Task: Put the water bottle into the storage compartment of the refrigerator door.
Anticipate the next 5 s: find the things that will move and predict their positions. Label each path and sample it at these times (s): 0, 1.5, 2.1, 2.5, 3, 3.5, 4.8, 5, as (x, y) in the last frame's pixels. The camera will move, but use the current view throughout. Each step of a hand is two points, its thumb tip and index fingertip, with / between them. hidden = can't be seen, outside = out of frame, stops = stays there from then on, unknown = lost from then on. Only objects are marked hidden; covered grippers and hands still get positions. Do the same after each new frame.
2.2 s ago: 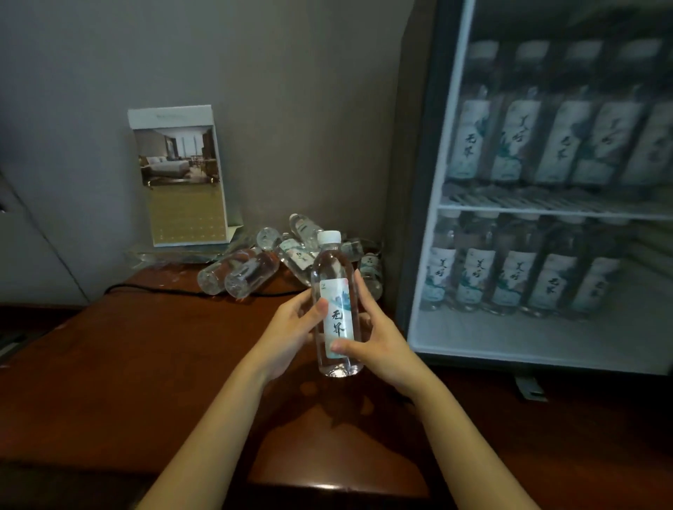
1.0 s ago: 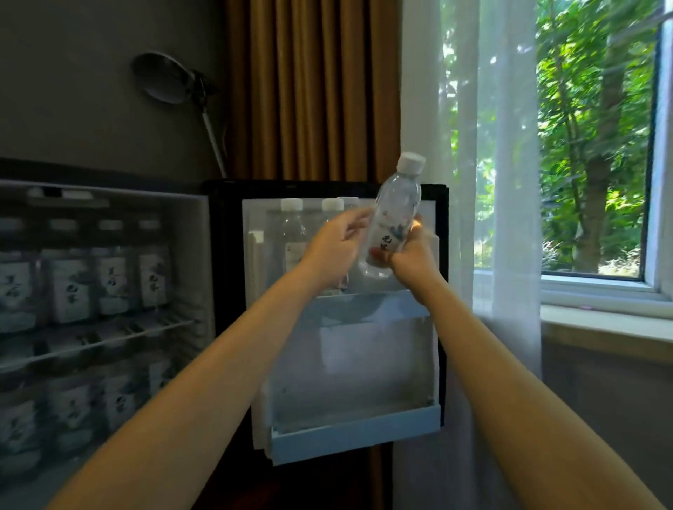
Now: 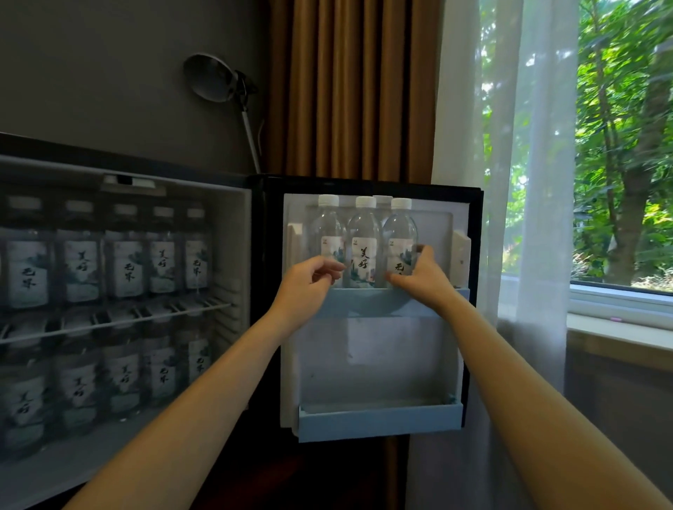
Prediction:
clear water bottle with white cap: outside outside outside outside outside outside (439, 242) (437, 247)
left hand: (327, 275)/(345, 268) outside outside outside outside outside (408, 247)/(422, 233) (396, 253)/(411, 240)
right hand: (384, 275)/(408, 250) outside outside outside outside outside/(25, 324) (425, 276)/(439, 247) (423, 283)/(443, 240)

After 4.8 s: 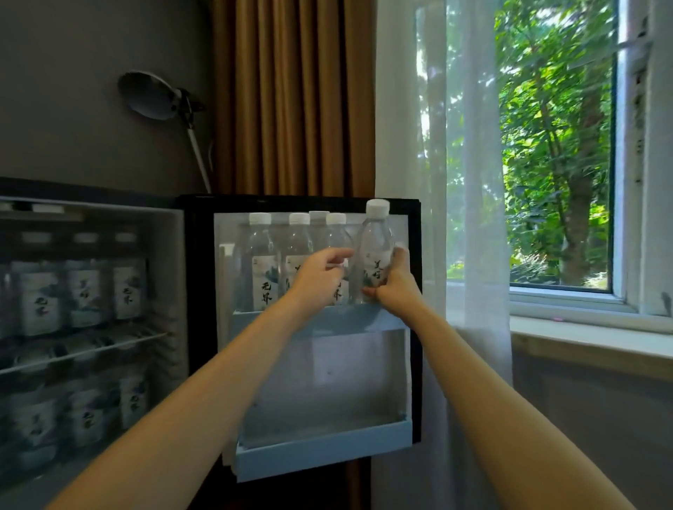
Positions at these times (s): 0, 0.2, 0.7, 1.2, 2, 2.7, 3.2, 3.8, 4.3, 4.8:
clear water bottle with white cap: outside outside outside outside outside outside outside outside outside (35, 503)
left hand: (341, 263)/(355, 248) (329, 269)/(345, 255) (303, 295)/(321, 285) (160, 350)/(187, 334) outside outside outside outside outside outside/(49, 469)
right hand: (365, 291)/(378, 260) (364, 298)/(383, 253) (361, 287)/(397, 251) (234, 321)/(226, 315) outside outside outside outside outside outside/(39, 477)

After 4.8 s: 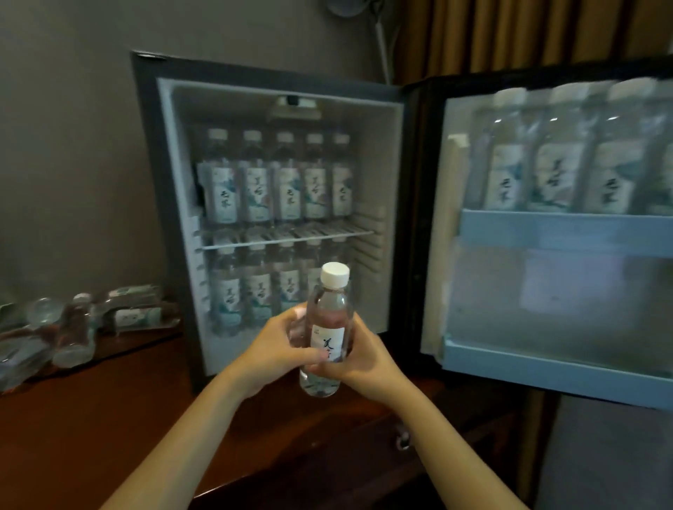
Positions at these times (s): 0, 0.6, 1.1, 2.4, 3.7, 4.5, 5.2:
clear water bottle with white cap: (327, 331) (510, 288) (493, 307) hidden hidden hidden (542, 308)
clear water bottle with white cap: (76, 331) (76, 331) (76, 331) (76, 331) (66, 314) (162, 327) (477, 293)
left hand: (331, 360)/(334, 311) (510, 319)/(503, 260) (485, 295)/(473, 266) (195, 358)/(206, 351) (31, 350)/(44, 341) (173, 341)/(138, 294) (486, 319)/(450, 247)
right hand: (308, 367)/(324, 316) (479, 319)/(496, 274) (468, 337)/(485, 297) (216, 335)/(210, 334) (50, 348)/(98, 310) (174, 348)/(179, 306) (458, 343)/(472, 284)

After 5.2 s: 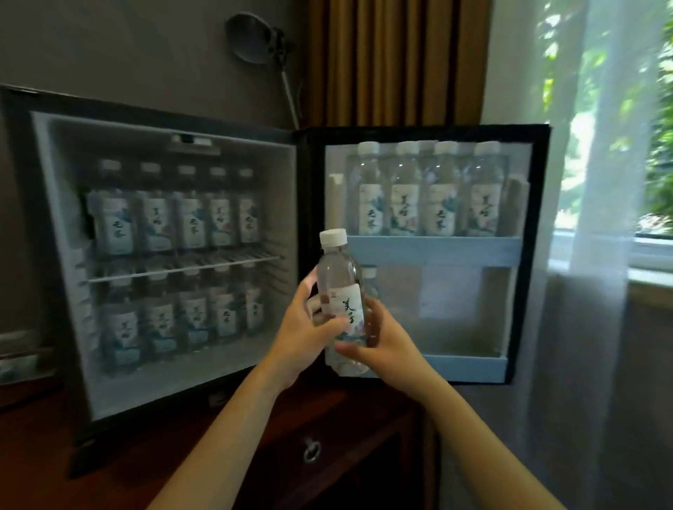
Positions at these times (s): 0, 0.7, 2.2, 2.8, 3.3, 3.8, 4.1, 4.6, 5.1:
clear water bottle with white cap: (370, 300) (370, 300) (364, 316) stops
clear water bottle with white cap: (343, 303) (401, 310) stops
left hand: (351, 323)/(327, 266) (384, 289)/(387, 274) (365, 301)/(354, 273) (206, 331)/(212, 333) outside outside outside outside outside
right hand: (333, 347)/(346, 296) (388, 342)/(406, 304) (383, 349)/(415, 304) (248, 349)/(249, 349) outside outside outside outside outside

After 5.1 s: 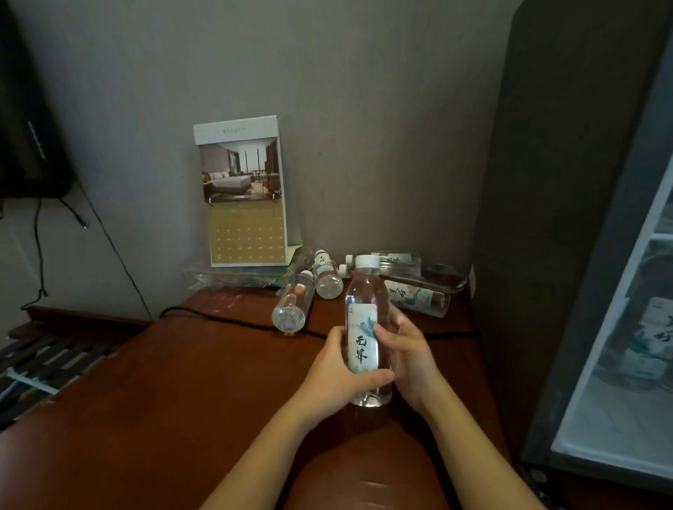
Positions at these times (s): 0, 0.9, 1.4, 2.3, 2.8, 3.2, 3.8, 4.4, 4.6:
clear water bottle with white cap: (368, 330) (450, 395) hidden hidden hidden hidden hidden hidden hidden
left hand: (393, 374)/(366, 331) (451, 464)/(438, 381) unknown
right hand: (368, 334)/(365, 303) (444, 396)/(448, 338) unknown

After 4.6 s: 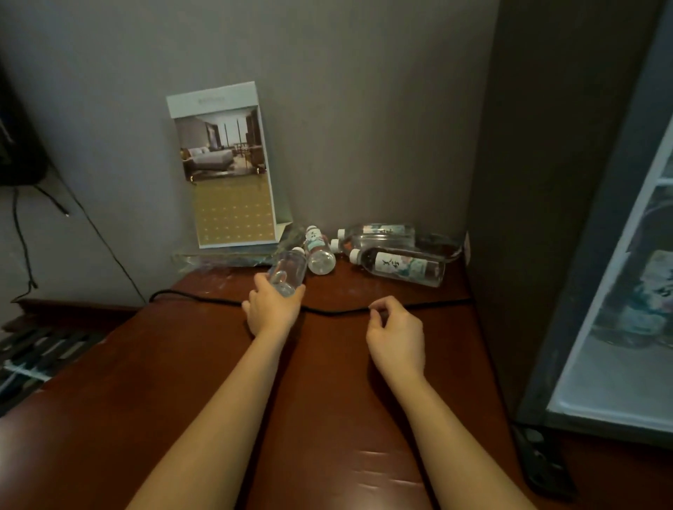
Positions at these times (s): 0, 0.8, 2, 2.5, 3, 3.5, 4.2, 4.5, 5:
clear water bottle with white cap: (287, 272) (321, 306) (345, 320) (388, 371) outside hidden hidden hidden hidden
left hand: (303, 285)/(268, 278) (295, 298)/(283, 312) (349, 330)/(351, 300) (388, 386)/(391, 344) outside/(559, 452) outside unknown
right hand: (374, 309)/(368, 306) (342, 310)/(346, 307) (336, 370)/(344, 283) (369, 414)/(375, 337) outside/(521, 436) outside unknown

